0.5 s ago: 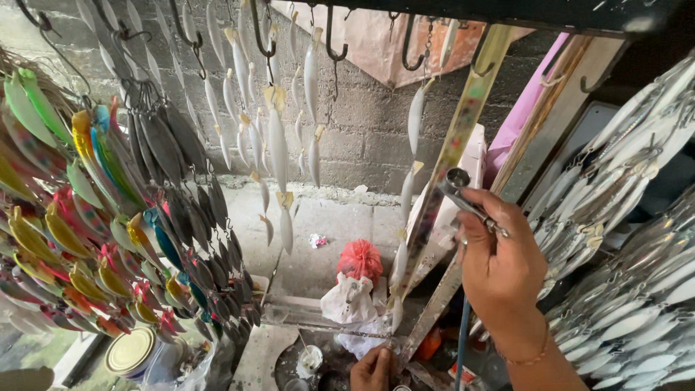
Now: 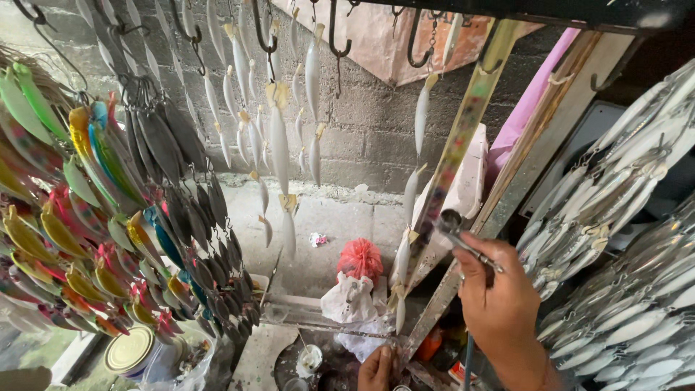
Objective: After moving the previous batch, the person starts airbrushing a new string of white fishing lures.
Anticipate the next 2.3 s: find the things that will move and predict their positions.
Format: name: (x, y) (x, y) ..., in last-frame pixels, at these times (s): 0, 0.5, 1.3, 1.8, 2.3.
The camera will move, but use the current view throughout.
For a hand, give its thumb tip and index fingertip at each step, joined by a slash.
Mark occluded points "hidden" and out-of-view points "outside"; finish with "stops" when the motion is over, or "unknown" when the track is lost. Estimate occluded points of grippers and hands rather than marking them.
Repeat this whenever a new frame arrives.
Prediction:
silver airbrush: (466, 244) (463, 258) (456, 267) (456, 265) (463, 234)
left hand: (389, 347)/(405, 353) (391, 353)/(407, 365) (392, 355)/(396, 351) (388, 353)/(398, 360) (387, 352)/(397, 370)
right hand: (462, 264)/(470, 246) (463, 280)/(465, 256) (454, 286)/(459, 265) (454, 288)/(457, 264) (466, 245)/(472, 237)

